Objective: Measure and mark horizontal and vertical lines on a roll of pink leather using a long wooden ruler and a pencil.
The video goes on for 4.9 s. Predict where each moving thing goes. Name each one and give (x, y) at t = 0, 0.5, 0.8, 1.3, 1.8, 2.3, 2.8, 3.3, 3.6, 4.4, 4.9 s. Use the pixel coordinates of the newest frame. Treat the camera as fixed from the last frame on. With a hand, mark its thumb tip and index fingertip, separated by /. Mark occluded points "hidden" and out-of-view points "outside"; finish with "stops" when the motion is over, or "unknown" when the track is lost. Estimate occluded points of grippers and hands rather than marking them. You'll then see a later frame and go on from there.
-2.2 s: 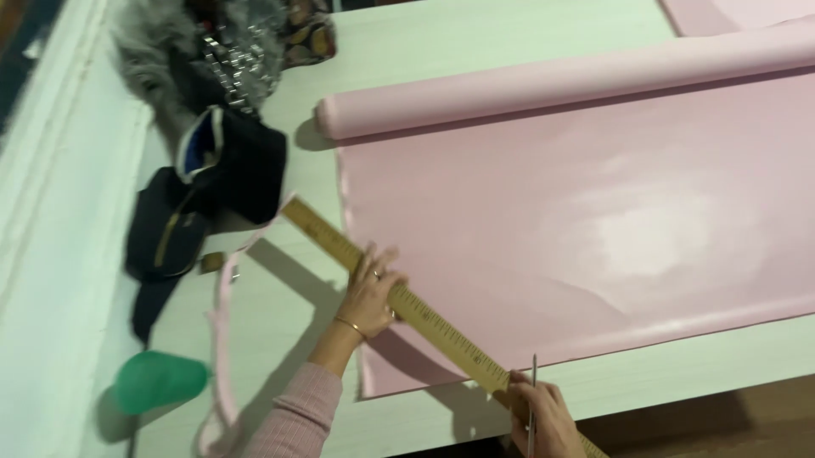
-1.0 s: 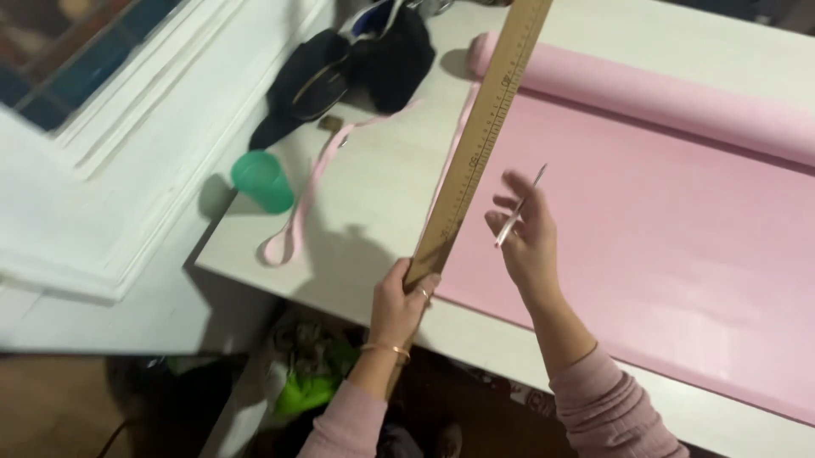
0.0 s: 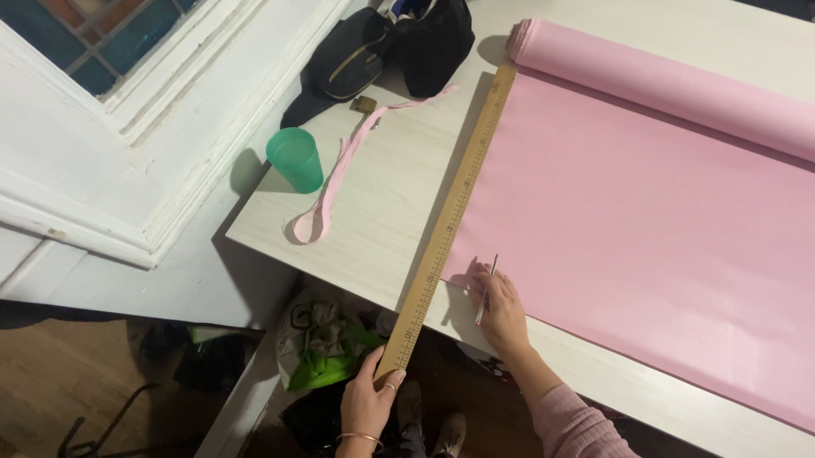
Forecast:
long wooden ruler: (416, 305) (409, 317) stops
thin marking pencil: (486, 290) (486, 291) (485, 291) (483, 292) (457, 285) (453, 284) (456, 283) (454, 279) (477, 240) (468, 235) (473, 231)
right hand: (472, 292)/(477, 279) (471, 294)/(478, 281) (472, 293)/(478, 280) (472, 295)/(478, 280) (446, 295)/(446, 274) (450, 294)/(445, 273) (448, 294)/(447, 274) (450, 292)/(446, 271) (470, 245)/(467, 229) (469, 240)/(460, 224) (474, 249)/(462, 219)

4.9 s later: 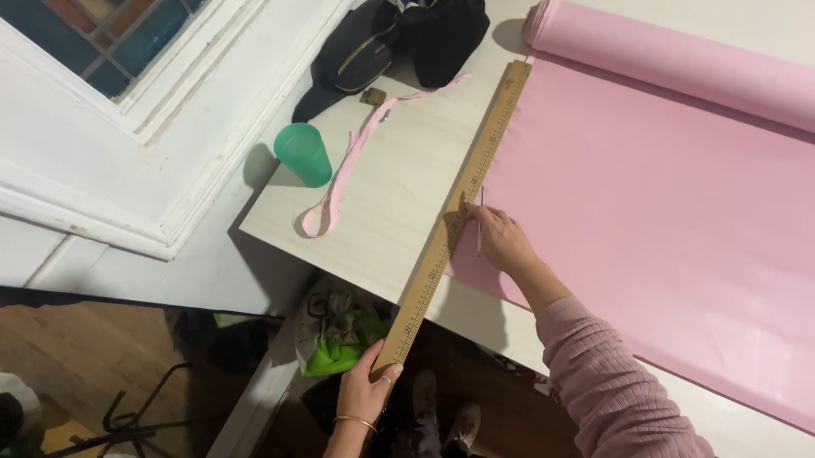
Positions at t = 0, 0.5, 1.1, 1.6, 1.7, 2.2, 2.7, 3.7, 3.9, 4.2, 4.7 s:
long wooden ruler: (414, 305) (415, 306) (417, 307) (431, 293) (433, 287) (429, 282) (429, 280) stops
thin marking pencil: (480, 221) (480, 220) (481, 223) (487, 231) (492, 229) (499, 231) (496, 229) (495, 226) (498, 226) (535, 223) (530, 230)
left hand: (397, 367)/(381, 339) (399, 368)/(383, 340) (389, 334)/(383, 315) (465, 224)/(465, 193) (467, 217)/(470, 189) (482, 183)/(479, 154) (481, 188)/(481, 156) (481, 188)/(480, 158) (480, 186)/(478, 158) (477, 187)/(478, 158) (462, 197)/(477, 157)
right hand: (481, 240)/(469, 209) (481, 239)/(470, 209) (483, 232)/(470, 209) (477, 248)/(477, 211) (471, 248)/(479, 216) (490, 241)/(492, 217) (487, 243)/(490, 217) (487, 241)/(489, 215) (487, 241)/(491, 211) (524, 216)/(530, 203) (527, 218)/(521, 210)

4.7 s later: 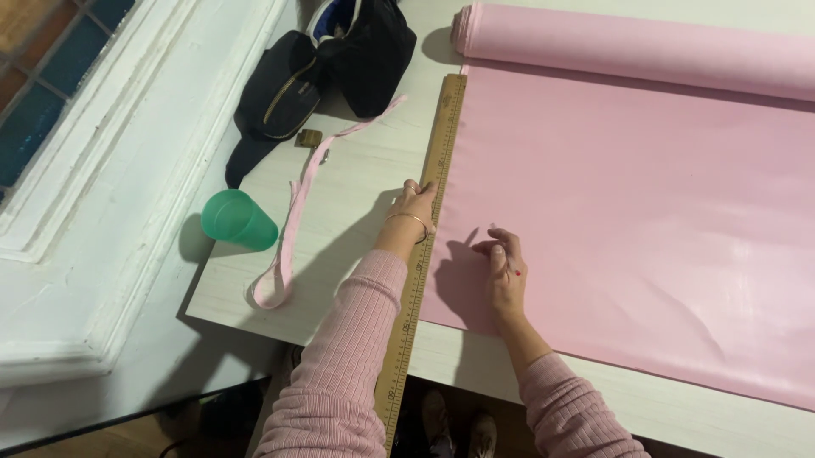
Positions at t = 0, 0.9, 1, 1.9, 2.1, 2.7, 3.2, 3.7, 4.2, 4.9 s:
long wooden ruler: (405, 324) (426, 271) (425, 274) (414, 317) (407, 328) (403, 337) (383, 365) (399, 362) outside (694, 235)
thin marking pencil: (504, 254) (489, 81) (490, 82) (446, 254) (431, 314) (503, 331) (541, 394) (600, 432) outside (797, 253)
left hand: (427, 229)/(435, 183) (431, 229)/(437, 182) (430, 227)/(438, 183) (432, 215)/(433, 181) (426, 213)/(430, 182) (419, 225)/(426, 198) (371, 336)/(352, 329) (403, 426)/(395, 424) outside (498, 259)/(493, 237)
right hand: (498, 244)/(490, 233) (489, 86)/(489, 77) (487, 84)/(488, 76) (445, 267)/(442, 253) (432, 328)/(426, 308) (502, 347)/(493, 326) (542, 415)/(530, 390) outside/(568, 433) outside (778, 299)/(788, 254)

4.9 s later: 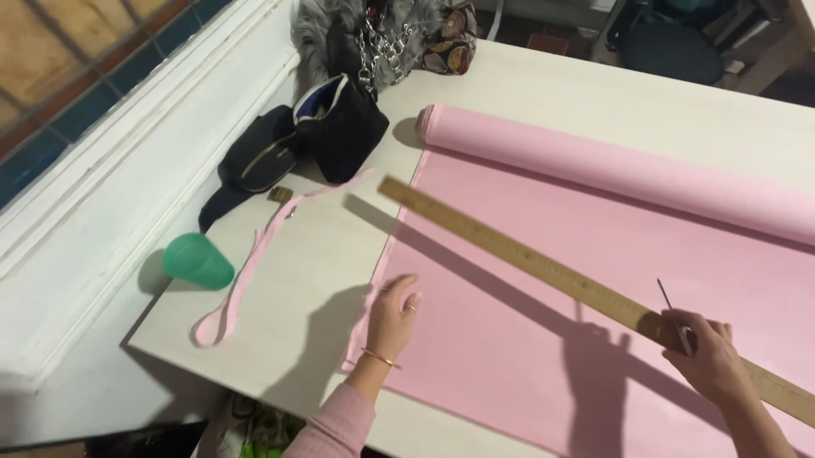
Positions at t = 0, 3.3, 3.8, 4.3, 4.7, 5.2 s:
long wooden ruler: (599, 298) (524, 198) (598, 261) (640, 269) (654, 287) (650, 291)
thin marking pencil: (675, 317) hidden (697, 283) (701, 297) (655, 290) (650, 283)
left hand: (417, 298)/(416, 280) (413, 219)/(408, 203) (413, 223)/(407, 204) (412, 224)/(397, 212) stops

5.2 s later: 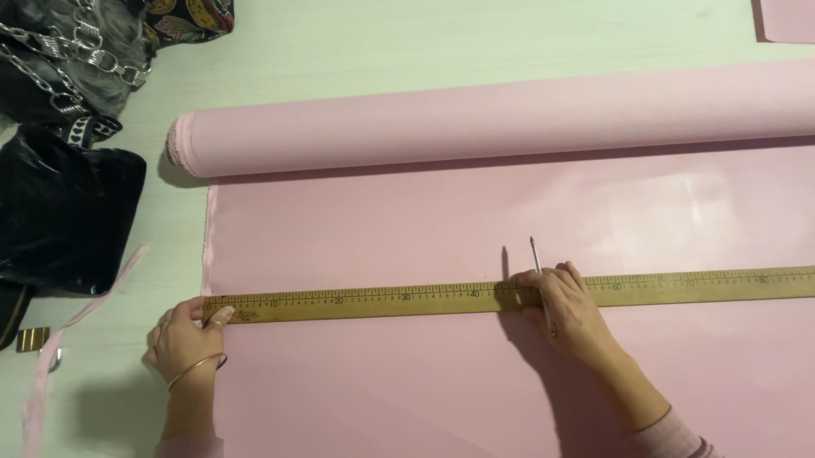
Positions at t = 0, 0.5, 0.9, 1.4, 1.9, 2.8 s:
long wooden ruler: (545, 293) (550, 296) (550, 298) (551, 298) (553, 299) (529, 341)
thin marking pencil: (542, 282) (571, 261) (544, 268) (538, 271) (539, 272) (538, 349)
left hand: (228, 311)/(201, 305) (230, 314)/(204, 307) (229, 316)/(204, 308) (230, 315)/(203, 308) (230, 316)/(204, 309) (219, 362)/(193, 355)
right hand: (528, 305)/(525, 278) (548, 263)/(547, 261) (513, 272)/(515, 278) (508, 274)/(511, 276) (510, 271)/(512, 275) (525, 351)/(518, 337)

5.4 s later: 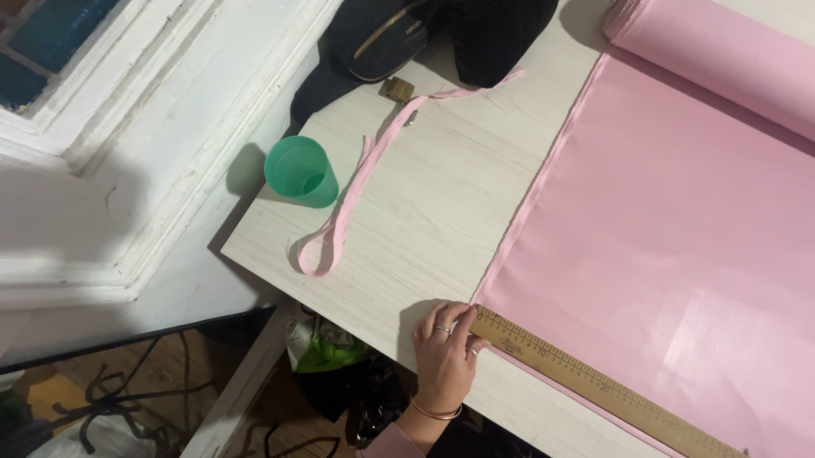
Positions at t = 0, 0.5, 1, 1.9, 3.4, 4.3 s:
long wooden ruler: (675, 433) (687, 441) outside outside outside outside
left hand: (486, 342)/(474, 311) (484, 341)/(472, 310) (488, 341)/(474, 310) (460, 321)/(449, 297) stops

